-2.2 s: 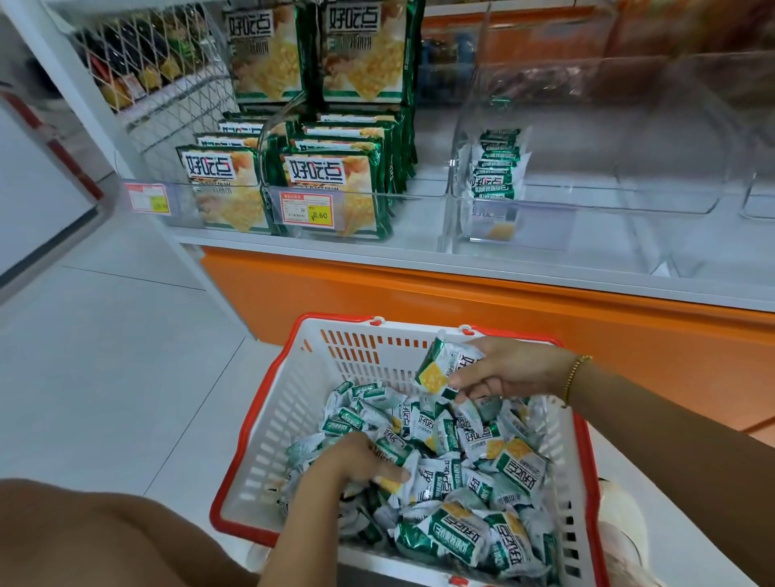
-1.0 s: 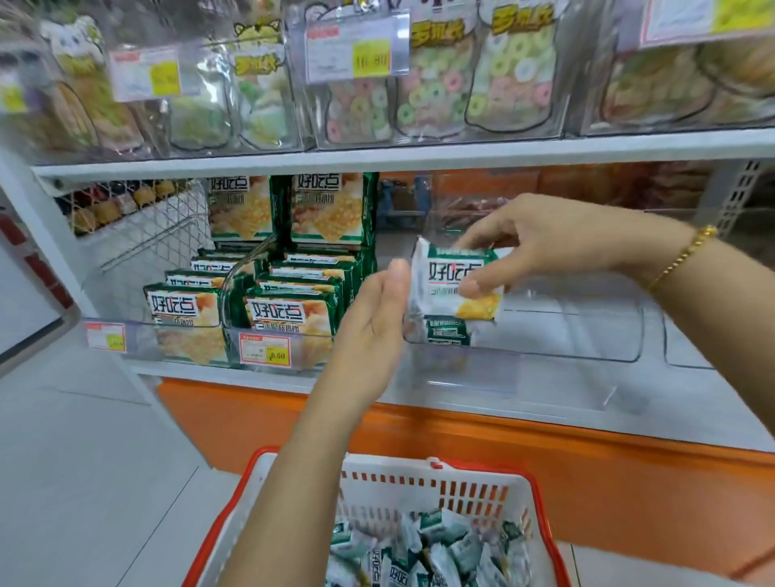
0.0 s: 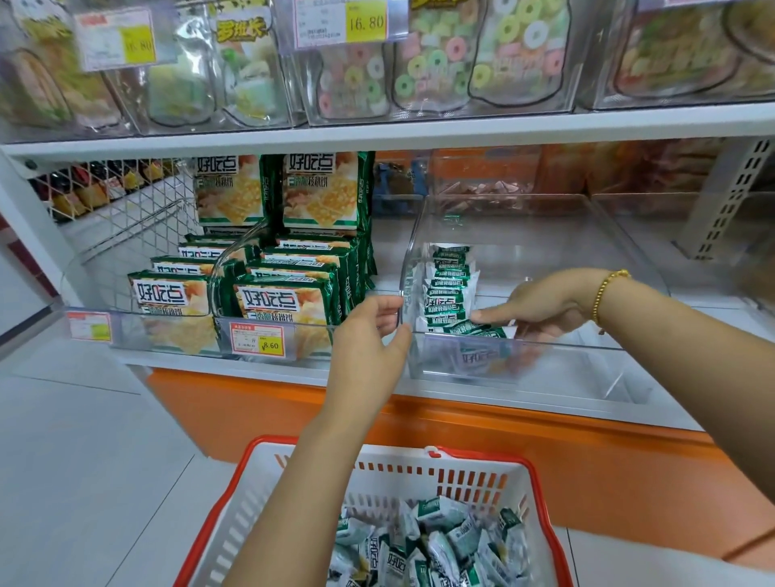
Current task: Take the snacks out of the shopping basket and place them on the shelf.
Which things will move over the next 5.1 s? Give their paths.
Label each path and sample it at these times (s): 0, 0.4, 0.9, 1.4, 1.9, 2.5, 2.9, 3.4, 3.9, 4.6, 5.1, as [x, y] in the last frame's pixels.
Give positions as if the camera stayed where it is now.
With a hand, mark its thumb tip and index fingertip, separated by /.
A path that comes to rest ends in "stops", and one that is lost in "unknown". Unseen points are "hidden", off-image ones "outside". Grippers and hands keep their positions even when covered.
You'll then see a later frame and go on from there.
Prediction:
green and white snack packet: [475, 343] [485, 358] [446, 351] [447, 359] stops
green and white snack packet: hidden hidden hidden outside outside outside [373, 473] [409, 357] [502, 239] [493, 269] [493, 269]
green and white snack packet: hidden hidden hidden hidden outside [362, 528] [363, 503] hidden hidden hidden hidden
left hand: [405, 320]/[403, 295] [408, 324]/[400, 291] [416, 332]/[399, 290] outside outside/[355, 585] [368, 543]/[326, 517] [331, 465]/[368, 453] [426, 353]/[411, 328] [415, 282]/[412, 243] [412, 290]/[412, 242] [396, 309]/[394, 286]
right hand: [471, 326]/[495, 342] [467, 332]/[490, 341] [427, 324]/[450, 329] [462, 549]/[482, 532] outside/[492, 582] outside [389, 477]/[381, 459] [415, 382]/[399, 331] [491, 252]/[510, 245] [514, 259]/[533, 236] [507, 243]/[507, 242]

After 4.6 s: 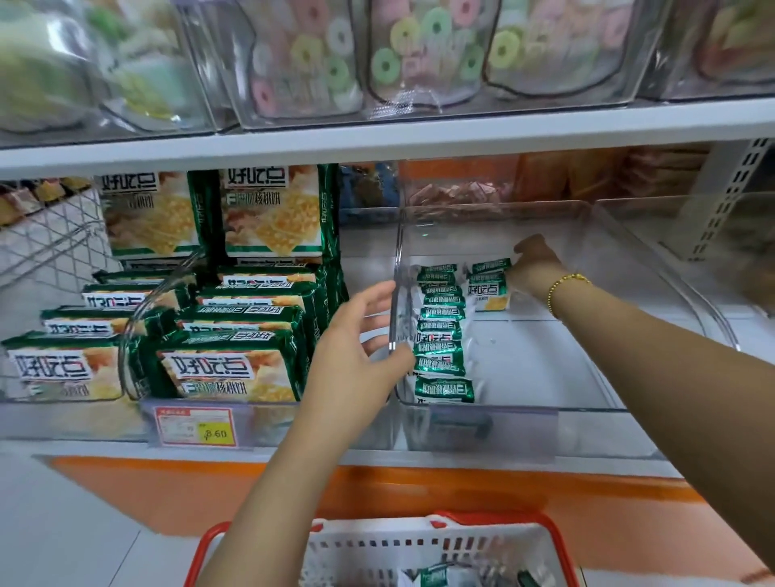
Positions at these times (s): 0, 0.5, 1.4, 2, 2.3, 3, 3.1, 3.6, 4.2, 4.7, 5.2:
green and white snack packet: hidden hidden outside outside outside [517, 284] [534, 285] [500, 311] [503, 323] [497, 315] [497, 316]
left hand: [405, 342]/[401, 280] [392, 386]/[386, 351] outside outside outside/[391, 561] [524, 341]/[485, 294] [525, 357]/[494, 332] [540, 379]/[489, 377] [481, 309]/[488, 279] [481, 307]/[490, 278] [499, 438]/[468, 510]
right hand: [510, 276]/[527, 247] [512, 266]/[514, 267] outside outside outside/[437, 584] [530, 311]/[511, 280] [527, 302]/[551, 289] [507, 313]/[507, 283] [496, 332]/[524, 292] [489, 333]/[500, 292] [511, 324]/[571, 335]

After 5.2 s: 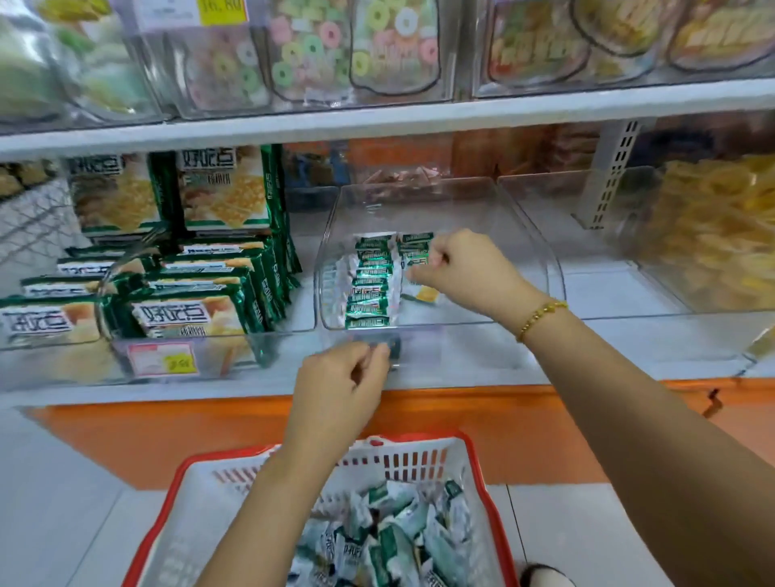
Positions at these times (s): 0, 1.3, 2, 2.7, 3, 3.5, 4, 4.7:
green and white snack packet: hidden [442, 528] [345, 464] [378, 273] [431, 275] [426, 296] [426, 293] [426, 288]
green and white snack packet: hidden [389, 541] [348, 499] [357, 293] hidden hidden hidden hidden
left hand: [386, 344]/[359, 388] [391, 547]/[381, 527] [329, 485]/[337, 491] [381, 268]/[356, 247] [405, 290]/[387, 310] [403, 297]/[383, 334] [362, 371]/[370, 349] outside
right hand: [406, 269]/[441, 271] [463, 539]/[439, 510] [371, 472]/[324, 454] [380, 281]/[373, 277] [436, 291]/[442, 269] [427, 306]/[443, 253] [389, 307]/[402, 289] outside

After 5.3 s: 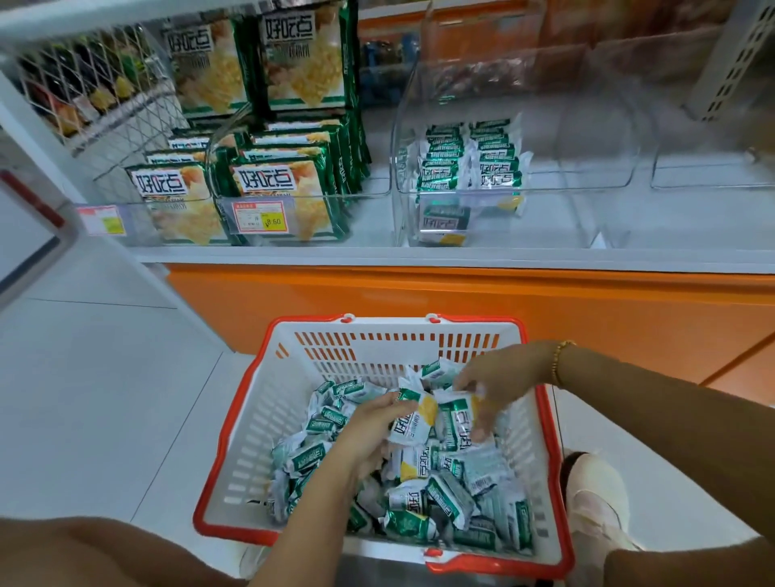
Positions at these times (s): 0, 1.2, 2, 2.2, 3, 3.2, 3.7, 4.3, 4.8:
green and white snack packet: [458, 419] [511, 148] [499, 190] [495, 198] stops
green and white snack packet: [413, 414] [502, 120] hidden hidden hidden hidden hidden hidden hidden
green and white snack packet: hidden hidden hidden hidden [430, 427] [417, 391] [407, 303] [558, 137] [542, 220]
green and white snack packet: hidden hidden hidden hidden [411, 462] [392, 404] [397, 319] [561, 73] hidden
left hand: [420, 400]/[403, 390] [498, 181]/[466, 182] [445, 175]/[460, 175] [409, 247]/[425, 246] [417, 469]/[410, 450] [401, 400]/[387, 405] [392, 308]/[363, 317] [491, 172]/[499, 149] [487, 212]/[502, 171]
right hand: [465, 437]/[476, 411] [504, 163]/[515, 143] [517, 181]/[518, 150] [475, 172]/[481, 180] [439, 456]/[455, 436] [418, 392]/[430, 387] [393, 310]/[400, 274] [562, 133]/[549, 73] [564, 206]/[533, 172]

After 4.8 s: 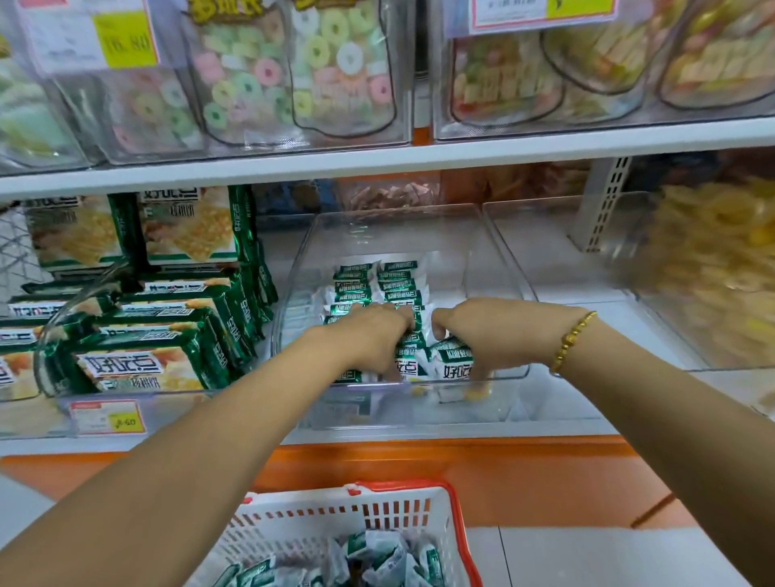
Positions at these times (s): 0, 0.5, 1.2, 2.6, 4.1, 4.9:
green and white snack packet: [458, 368] [445, 388] [421, 398] [401, 396] stops
green and white snack packet: hidden hidden hidden outside [387, 289] [429, 258]
left hand: [396, 376]/[410, 326] [395, 367]/[405, 325] [396, 336]/[399, 333] outside [370, 291]/[351, 268] [421, 304]/[428, 272]
right hand: [470, 382]/[437, 339] [414, 376]/[425, 340] [408, 391]/[433, 372] outside [374, 322]/[386, 291] [436, 272]/[440, 255]

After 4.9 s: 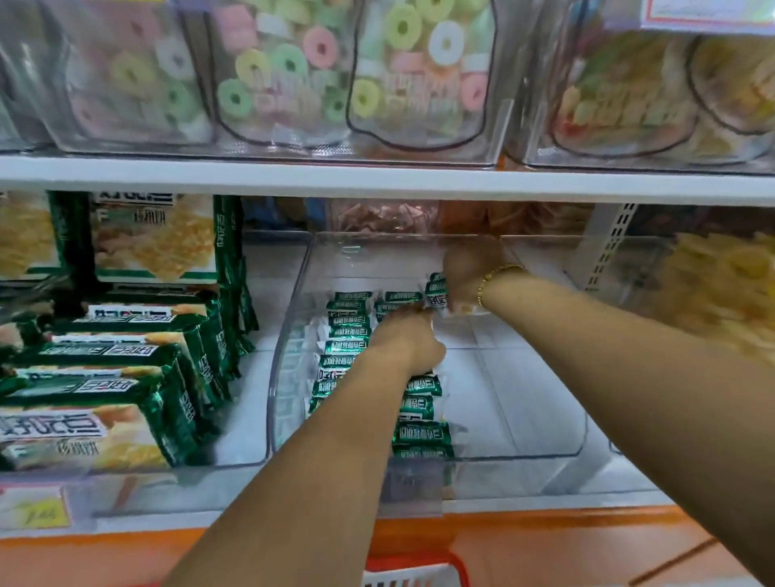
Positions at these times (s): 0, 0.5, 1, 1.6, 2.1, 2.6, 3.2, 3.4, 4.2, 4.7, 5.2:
green and white snack packet: [443, 293] [450, 311] stops
green and white snack packet: hidden hidden hidden outside outside outside outside [404, 563] [469, 342] [469, 360] [469, 360]
left hand: [431, 343]/[436, 306] [432, 341]/[416, 290] [435, 333]/[424, 324] outside outside outside outside [336, 504]/[353, 467] [434, 405]/[398, 384] [404, 431]/[408, 443] outside
right hand: [450, 309]/[455, 290] [457, 328]/[452, 280] [441, 326]/[457, 331] outside outside outside outside [365, 571]/[376, 491] [459, 356]/[460, 317] [462, 332]/[465, 326] outside

